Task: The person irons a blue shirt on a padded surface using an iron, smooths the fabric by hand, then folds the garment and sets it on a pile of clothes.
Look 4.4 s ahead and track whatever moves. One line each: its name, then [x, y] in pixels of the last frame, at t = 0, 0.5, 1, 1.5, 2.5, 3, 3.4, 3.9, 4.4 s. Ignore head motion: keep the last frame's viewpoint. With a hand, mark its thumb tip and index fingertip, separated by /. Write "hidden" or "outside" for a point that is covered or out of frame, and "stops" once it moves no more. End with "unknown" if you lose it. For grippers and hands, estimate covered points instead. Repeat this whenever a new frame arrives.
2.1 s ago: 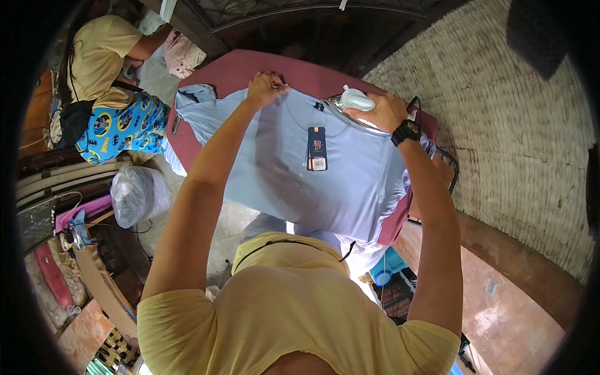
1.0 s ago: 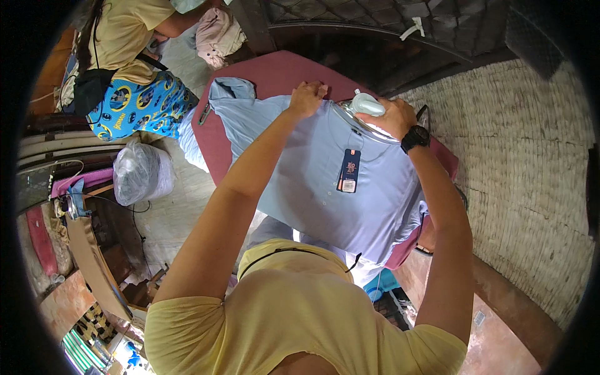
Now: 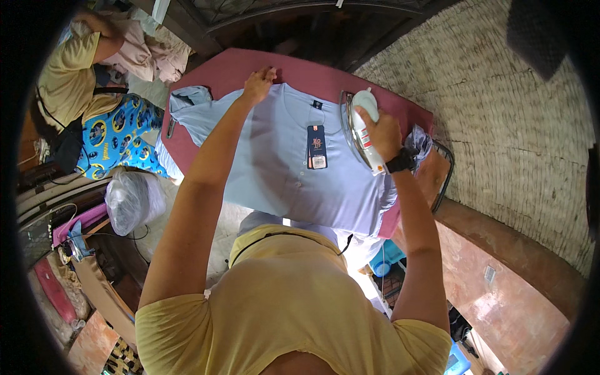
light blue buttoned shirt: [300, 161] [298, 161] [296, 160] [304, 167] [308, 168] [298, 159] [280, 184] [224, 206] [256, 149]
white clothes iron: [364, 129] [360, 119] [369, 120] [436, 198] stops
left hand: [272, 72]/[276, 71] [272, 72]/[274, 73] [272, 73]/[273, 72] [267, 146]/[268, 138] [358, 120]/[360, 111] [245, 92]/[241, 78] [191, 160]/[185, 152] [132, 205]/[125, 200] [216, 104]/[208, 87]
right hand: [358, 110]/[374, 120] [353, 99]/[368, 108] [373, 96]/[375, 105] [445, 178]/[443, 187] [407, 140]/[418, 130] [380, 139]/[389, 129] [414, 176]/[418, 171] [386, 127]/[396, 124] [376, 123]/[394, 120]

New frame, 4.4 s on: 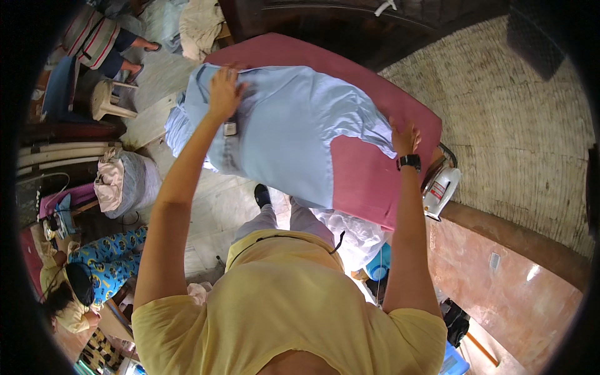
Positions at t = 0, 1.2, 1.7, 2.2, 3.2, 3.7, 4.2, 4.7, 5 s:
light blue buttoned shirt: [277, 131] [285, 125] [285, 126] [288, 132] [294, 132] [290, 132] [288, 128] [283, 129] [281, 125]
left hand: [243, 82]/[238, 64] [312, 175]/[326, 159] [356, 105]/[359, 96] [345, 96]/[341, 85] [355, 105]/[356, 94] [354, 101]/[352, 91] [342, 82]/[336, 77] [334, 78]/[329, 72] [317, 74]/[308, 71]
right hand: [389, 118]/[405, 118] [384, 134]/[393, 133] [387, 137]/[399, 135] [335, 129]/[345, 112] [370, 131]/[386, 134] [366, 134]/[376, 138] [365, 136]/[378, 136] [345, 112]/[352, 97] [343, 113]/[357, 97]

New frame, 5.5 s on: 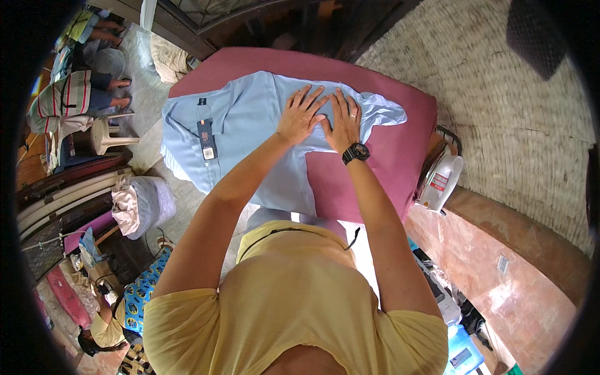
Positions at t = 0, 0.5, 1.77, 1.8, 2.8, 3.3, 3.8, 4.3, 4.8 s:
light blue buttoned shirt: [251, 133] [252, 134] [252, 144] [252, 145] [252, 145] [243, 144] [246, 139] [253, 142] [255, 144]
white clothes iron: [440, 180] [440, 175] [298, 94] [298, 94] [281, 93] [284, 97] [314, 146] [309, 141] [288, 104]
left hand: [324, 114]/[327, 96] [334, 130]/[339, 103] [269, 78]/[259, 68] [269, 78]/[259, 68] [252, 73]/[254, 71] [309, 168]/[298, 157] [294, 164]/[295, 156] [265, 73]/[261, 67] [259, 61]/[259, 66]
right hand: [323, 117]/[333, 96] [448, 169]/[463, 181] [291, 84]/[314, 88] [289, 81]/[312, 85] [272, 83]/[294, 86] [273, 86]/[296, 89] [307, 140]/[320, 137] [303, 140]/[323, 133] [279, 91]/[300, 99]

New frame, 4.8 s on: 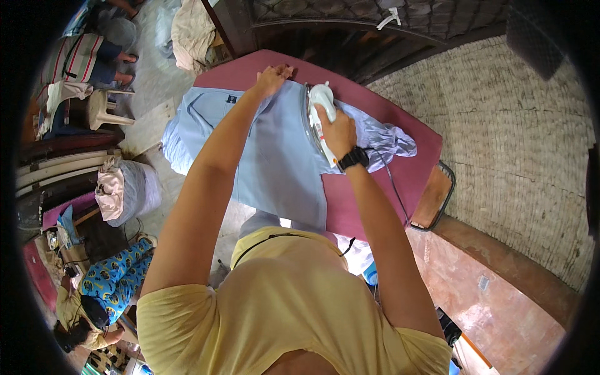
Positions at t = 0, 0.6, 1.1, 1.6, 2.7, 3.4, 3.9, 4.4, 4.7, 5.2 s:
light blue buttoned shirt: [270, 150] [284, 153] [289, 154] [279, 147] [268, 152] stops
white clothes iron: [322, 120] [359, 167] [367, 149] [360, 165] [332, 147] [330, 147] [368, 150] [345, 144] [326, 116] [335, 153]
left hand: [293, 69]/[289, 73] [352, 112]/[350, 100] [358, 100]/[364, 95] [326, 101]/[324, 93] [296, 81]/[294, 79] [297, 69]/[288, 72] [298, 70]/[288, 72] [296, 69]/[287, 68] [298, 69]/[285, 64] [295, 70]/[287, 71]
right hand: [317, 106]/[330, 117] [358, 164]/[368, 166] [373, 135]/[372, 143] [363, 154]/[367, 159] [328, 141]/[337, 141] [326, 141]/[336, 143] [370, 142]/[375, 149] [341, 143]/[353, 142] [320, 107]/[334, 111] [329, 148]/[339, 148]

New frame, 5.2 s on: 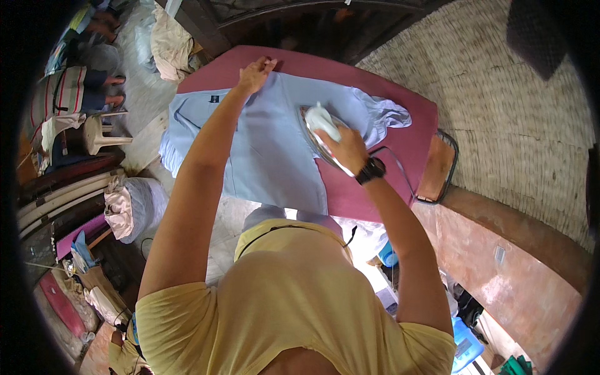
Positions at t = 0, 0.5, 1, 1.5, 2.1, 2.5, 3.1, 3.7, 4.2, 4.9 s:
light blue buttoned shirt: [262, 142] [264, 141] [259, 137] [258, 135] [260, 134] [260, 133] [252, 135] [258, 133] [262, 133] [273, 143]
white clothes iron: [325, 136] [323, 132] [339, 148] [332, 151] [365, 145] [324, 91] [320, 118] [367, 142] [348, 124] [442, 173]
left hand: [275, 61]/[268, 63] [278, 76]/[264, 69] [308, 165]/[302, 164] [308, 165]/[302, 164] [316, 118]/[310, 96] [306, 112]/[298, 94] [278, 111]/[269, 98] [297, 130]/[290, 117] [304, 139]/[297, 125] [274, 83]/[274, 76]
right hand: [318, 132]/[330, 131] [315, 130]/[330, 130] [336, 152]/[349, 145] [329, 149]/[336, 148] [364, 140]/[373, 143] [317, 83]/[328, 86] [313, 111]/[321, 109] [366, 137]/[374, 140] [343, 116]/[349, 117] [453, 157]/[445, 165]

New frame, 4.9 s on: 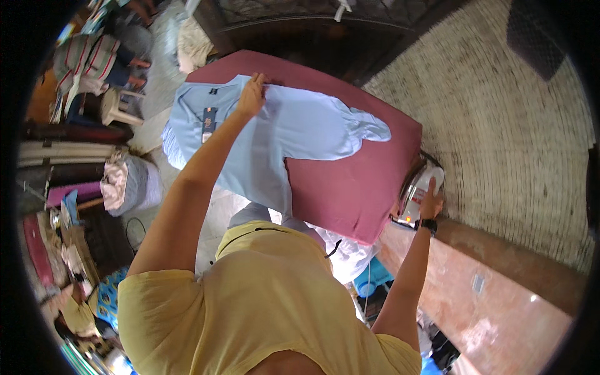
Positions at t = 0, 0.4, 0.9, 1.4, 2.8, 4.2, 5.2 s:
light blue buttoned shirt: [255, 141] [241, 144] [116, 190] [76, 231] [56, 177] [260, 136] [269, 135]
left hand: [265, 87]/[266, 81] [228, 118]/[230, 120] [79, 163]/[87, 145] unknown
right hand: [434, 177]/[428, 188] [432, 187]/[430, 196] [263, 113]/[262, 91] [159, 233]/[158, 214] outside [383, 127]/[387, 133] [355, 142]/[356, 134]

